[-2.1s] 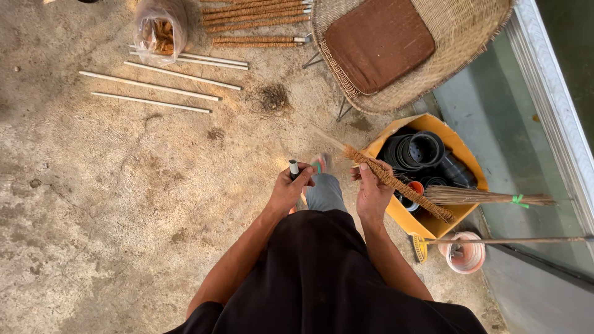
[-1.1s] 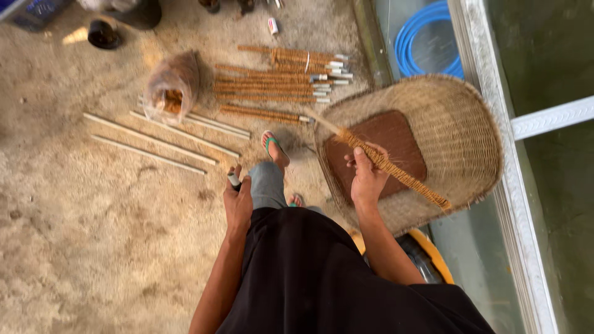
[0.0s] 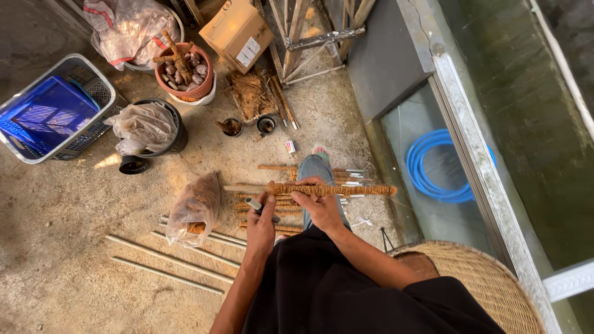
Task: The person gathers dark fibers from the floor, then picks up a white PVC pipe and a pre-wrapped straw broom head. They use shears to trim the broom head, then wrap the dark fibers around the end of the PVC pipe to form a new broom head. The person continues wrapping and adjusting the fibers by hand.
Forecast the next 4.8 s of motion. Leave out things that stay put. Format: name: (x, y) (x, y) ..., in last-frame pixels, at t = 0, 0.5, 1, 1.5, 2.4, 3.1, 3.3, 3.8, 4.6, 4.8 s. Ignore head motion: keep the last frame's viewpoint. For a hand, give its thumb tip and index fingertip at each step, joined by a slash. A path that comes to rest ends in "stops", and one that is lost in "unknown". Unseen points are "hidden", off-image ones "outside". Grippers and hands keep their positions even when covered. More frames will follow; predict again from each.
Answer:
brown fiber-wrapped pole: (311, 189) (303, 127) (268, 134) (263, 160) (267, 177) (263, 183) (262, 178) (269, 143) (271, 164) (267, 170)
short PVC pipe spool of black thread: (262, 210) (275, 153) (256, 164) (263, 189) (273, 202) (269, 207) (268, 201) (277, 181) (278, 193) (273, 200)
black-handled scissors: hidden hidden outside hidden hidden hidden hidden (283, 157) (298, 175) (292, 182)
left hand: (272, 196)/(274, 188) (274, 139)/(280, 139) (251, 154)/(257, 155) (253, 180)/(259, 182) (261, 196)/(268, 196) (258, 201)/(265, 202) (257, 194)/(266, 195) (265, 177)/(274, 173) (268, 186)/(276, 183) (264, 191)/(272, 188)
right hand: (296, 193)/(298, 185) (301, 136)/(295, 127) (325, 45)/(323, 45) outside outside outside (283, 15)/(281, 1) (297, 154)/(290, 156) (315, 169)/(296, 171) (310, 174)/(292, 175)

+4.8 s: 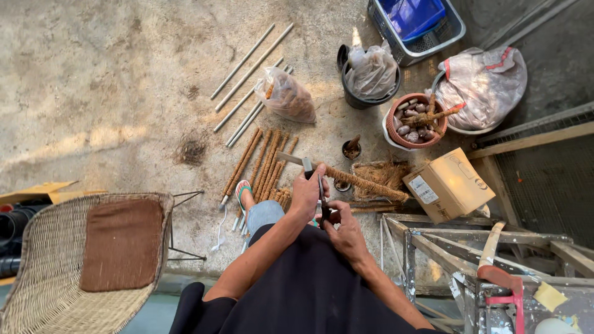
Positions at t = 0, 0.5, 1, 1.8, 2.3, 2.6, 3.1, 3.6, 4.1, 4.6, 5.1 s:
brown fiber-wrapped pole: (345, 177) (330, 148) (337, 142) (336, 143) (334, 138) (338, 140) (344, 140) (404, 188) outside outside (465, 234)
short PVC pipe spool of black thread: (309, 173) (296, 133) (307, 121) (310, 123) (315, 128) (321, 134) (330, 139) (382, 163) (413, 197) (367, 184) (410, 208)
black-handled scissors: (324, 204) (337, 195) (330, 186) (327, 182) (327, 179) (330, 176) (323, 179) (387, 194) (573, 270) outside (417, 210)
left hand: (322, 166)/(322, 175) (311, 130)/(308, 143) (324, 119)/(318, 133) (328, 120)/(322, 136) (333, 126)/(319, 146) (341, 131)/(324, 148) (348, 135)/(334, 147) (399, 167)/(396, 175) (433, 204)/(414, 212) (383, 187)/(377, 190) (412, 211)/(428, 191)
right hand: (324, 221)/(329, 202) (329, 209)/(334, 177) (327, 199)/(329, 167) (333, 194)/(319, 166) (332, 187)/(319, 171) (336, 179)/(324, 165) (336, 186)/(327, 165) (400, 221)/(424, 203) (591, 289)/outside outside (473, 246)/(478, 223)

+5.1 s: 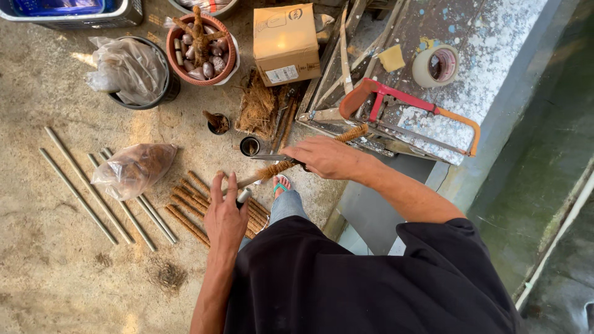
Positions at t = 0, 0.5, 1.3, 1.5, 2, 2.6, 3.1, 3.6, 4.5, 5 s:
brown fiber-wrapped pole: (292, 161) (267, 165) (232, 152) (236, 157) (226, 178) (248, 158) (265, 140) (251, 153) (237, 158) (237, 164)
short PVC pipe spool of black thread: (240, 200) (225, 222) (198, 233) (201, 234) (195, 253) (184, 274) (176, 261) (173, 255) (173, 249) (154, 244)
black-handled scissors: (280, 159) (391, 44) (423, 30) (393, 57) stops
left hand: (247, 197)/(233, 174) (236, 213)/(233, 218) (212, 221)/(218, 220) (215, 221)/(220, 225) (208, 243)/(214, 245) (188, 263)/(189, 260) (180, 250)/(185, 247) (178, 243)/(183, 240) (179, 238)/(185, 237) (145, 232)/(161, 220)
right hand: (306, 163)/(283, 150) (390, 56)/(395, 46) (404, 40)/(405, 38) (293, 119)/(293, 117) (232, 164)/(231, 163) (240, 155)/(244, 161) (255, 136)/(260, 139) (246, 148)/(250, 147) (251, 157)/(261, 148) (198, 197)/(196, 192)

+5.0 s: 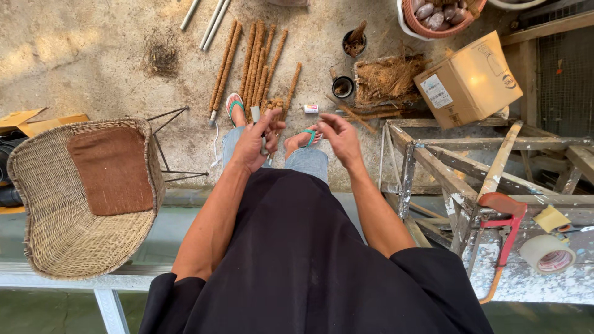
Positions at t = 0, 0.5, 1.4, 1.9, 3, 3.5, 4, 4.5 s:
short PVC pipe spool of black thread: (259, 128) (245, 124) (190, 114) (76, 111) outside outside (45, 19) (120, 4)
left hand: (268, 113)/(281, 112) (240, 102)/(261, 96) (179, 98)/(206, 94) (41, 104)/(72, 86) outside outside (50, 30)/(60, 22) (113, 9)/(116, 1)
right hand: (322, 126)/(320, 117) (262, 148)/(261, 124) (195, 128)/(209, 139) (81, 98)/(86, 102) outside (16, 38)/(22, 42) (49, 5)/(63, 7) (136, 8)/(139, 18)

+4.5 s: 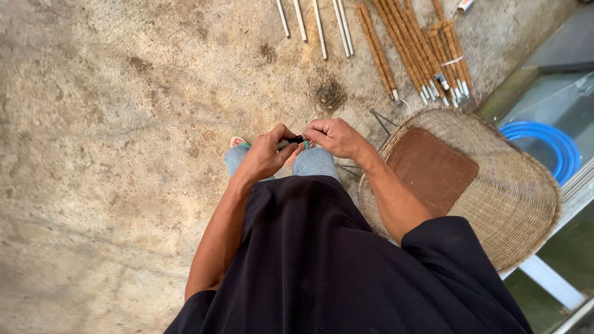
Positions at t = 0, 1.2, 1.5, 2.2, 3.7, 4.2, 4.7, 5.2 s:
short PVC pipe spool of black thread: (294, 140) (300, 97) (295, 89) (295, 91) (298, 90) (296, 96) (299, 100) (295, 94)
left hand: (296, 146)/(291, 140) (298, 97)/(298, 94) (294, 90)/(291, 90) (294, 93)/(292, 91) (297, 91)/(295, 90) (296, 98)/(294, 96) (299, 103)/(299, 96) (296, 98)/(296, 93)
right hand: (305, 134)/(305, 140) (304, 90)/(304, 95) (296, 100)/(295, 103) (297, 100)/(298, 102) (300, 97)/(299, 98) (299, 100)/(300, 98) (300, 99)/(300, 102) (321, 73)/(320, 70)

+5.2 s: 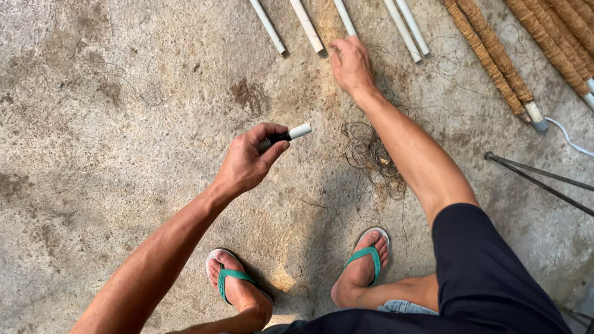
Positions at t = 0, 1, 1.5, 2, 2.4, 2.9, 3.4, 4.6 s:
short PVC pipe spool of black thread: (280, 137) (270, 111) (172, 99) (50, 118) (40, 130) (247, 122) (138, 107) (229, 103)
left hand: (286, 148)/(285, 133) (271, 123)/(271, 108) (177, 109)/(172, 94) (59, 126)/(47, 117) (46, 134)/(39, 128) (248, 134)/(243, 120) (144, 114)/(132, 107) (231, 111)/(228, 100)
right hand: (333, 56)/(330, 49) (283, 139)/(280, 133) (332, 127)/(330, 126) (420, 58)/(421, 57) (412, 52)/(413, 54) (253, 164)/(261, 158) (322, 110)/(324, 111) (301, 138)/(303, 139)

